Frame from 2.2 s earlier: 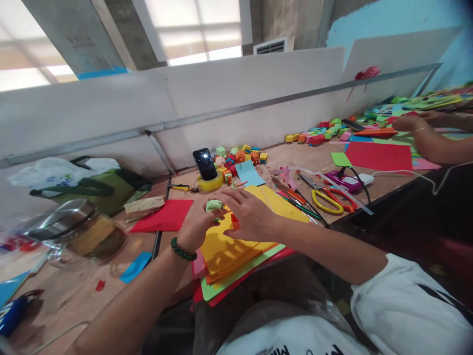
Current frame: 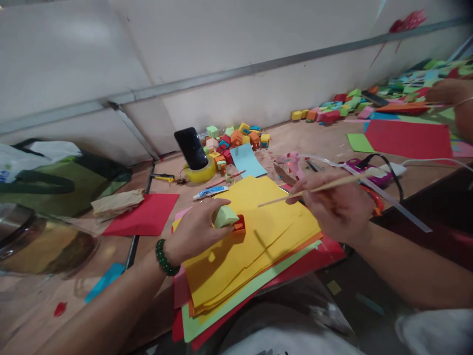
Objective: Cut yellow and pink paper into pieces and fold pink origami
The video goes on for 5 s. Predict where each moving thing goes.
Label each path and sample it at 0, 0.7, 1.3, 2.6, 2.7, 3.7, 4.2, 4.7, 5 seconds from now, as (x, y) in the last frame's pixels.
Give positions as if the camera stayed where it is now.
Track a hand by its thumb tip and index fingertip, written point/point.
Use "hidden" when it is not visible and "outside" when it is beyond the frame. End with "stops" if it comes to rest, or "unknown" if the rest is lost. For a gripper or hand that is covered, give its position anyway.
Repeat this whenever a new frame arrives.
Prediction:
light green paper box: (225, 217) (230, 217) (233, 216) (184, 213) (186, 212) (188, 213) (192, 215) (191, 216) (193, 212)
orange paper box: (239, 226) (239, 226) (239, 226) (200, 208) (200, 208) (204, 211) (208, 208) stops
thin wooden stick: (310, 190) (259, 205) (266, 198) hidden hidden hidden hidden hidden hidden
left hand: (233, 224)/(231, 205) (240, 225)/(236, 199) (244, 226)/(238, 202) (177, 203)/(195, 203) (176, 201)/(194, 202) (176, 205)/(192, 191) (184, 206)/(198, 197) (185, 211)/(193, 203) (190, 210)/(193, 196)
right hand: (305, 189)/(299, 188) (256, 214)/(252, 218) (259, 211)/(258, 214) (203, 216)/(192, 200) (203, 218)/(193, 201) (208, 220)/(195, 204) (214, 216)/(196, 201) (209, 210)/(196, 198) (210, 209)/(194, 198)

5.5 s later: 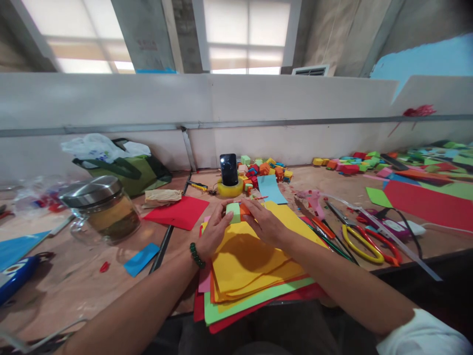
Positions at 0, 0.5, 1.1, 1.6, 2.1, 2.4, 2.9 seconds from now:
right hand: (244, 215)/(236, 199) (243, 217)/(235, 202) (243, 213)/(237, 205) (240, 219)/(236, 205) (239, 220)/(236, 208) (239, 224)/(235, 208) (245, 217)/(239, 206)

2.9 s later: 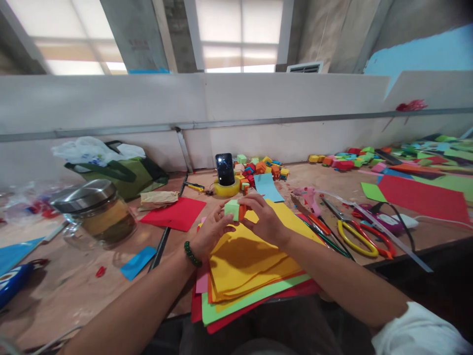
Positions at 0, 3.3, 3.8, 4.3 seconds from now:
light green paper box: (231, 210) (210, 212) (218, 213) (221, 217)
orange paper box: (242, 211) (214, 203) (219, 205) (222, 209)
pink hot glue gun: (308, 197) (308, 197) (316, 189) (324, 179)
left hand: (236, 215)/(234, 205) (208, 196)/(216, 200) (215, 198)/(224, 203) (216, 200)/(226, 206)
right hand: (241, 217)/(235, 206) (285, 220)/(291, 225) unknown

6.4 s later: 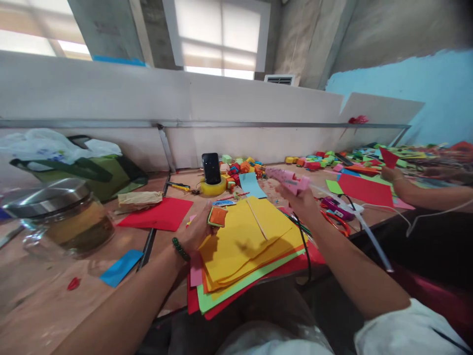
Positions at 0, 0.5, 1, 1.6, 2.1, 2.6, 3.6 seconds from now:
light green paper box: (214, 221) (204, 213) (197, 208) (199, 210) (205, 211) (208, 212) (209, 213)
orange paper box: (218, 216) (205, 206) (198, 200) (201, 203) (210, 207) (214, 210) (213, 211)
left hand: (213, 197)/(220, 216) (201, 193)/(216, 203) (191, 192)/(207, 198) (192, 192)/(208, 201) (201, 192)/(211, 207) (205, 196)/(213, 212) (208, 196)/(215, 216)

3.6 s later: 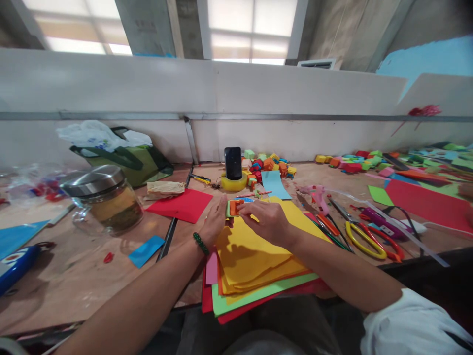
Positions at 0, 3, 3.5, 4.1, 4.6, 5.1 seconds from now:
thin wooden stick: (280, 222) (280, 222) (280, 222) (280, 222) (309, 216) (317, 225)
large yellow paper sheet: (259, 241) (259, 241) (259, 241) (259, 241) (265, 230) (263, 234)
left hand: (229, 192)/(234, 213) (235, 206)/(237, 202) (239, 211)/(240, 210) (266, 274)/(258, 267) (255, 273)/(256, 273) (232, 275)/(242, 269)
right hand: (243, 213)/(240, 217) (262, 155)/(267, 160) unknown

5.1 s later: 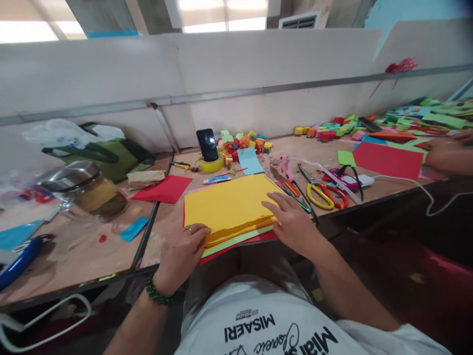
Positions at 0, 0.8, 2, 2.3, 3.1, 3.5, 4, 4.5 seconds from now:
large yellow paper sheet: (231, 204) (236, 210) (237, 216) (237, 214) (234, 209) stops
left hand: (201, 236)/(211, 232) (184, 249)/(195, 247) (208, 263)/(203, 229) (189, 253)/(206, 248) (200, 245)/(203, 238) (208, 223)/(211, 214) (199, 228)/(215, 223) (201, 229)/(217, 225)
right hand: (281, 218)/(262, 204) (279, 229)/(273, 232) (284, 234)/(278, 235) (283, 228)/(275, 232) (277, 220)/(270, 221) stops

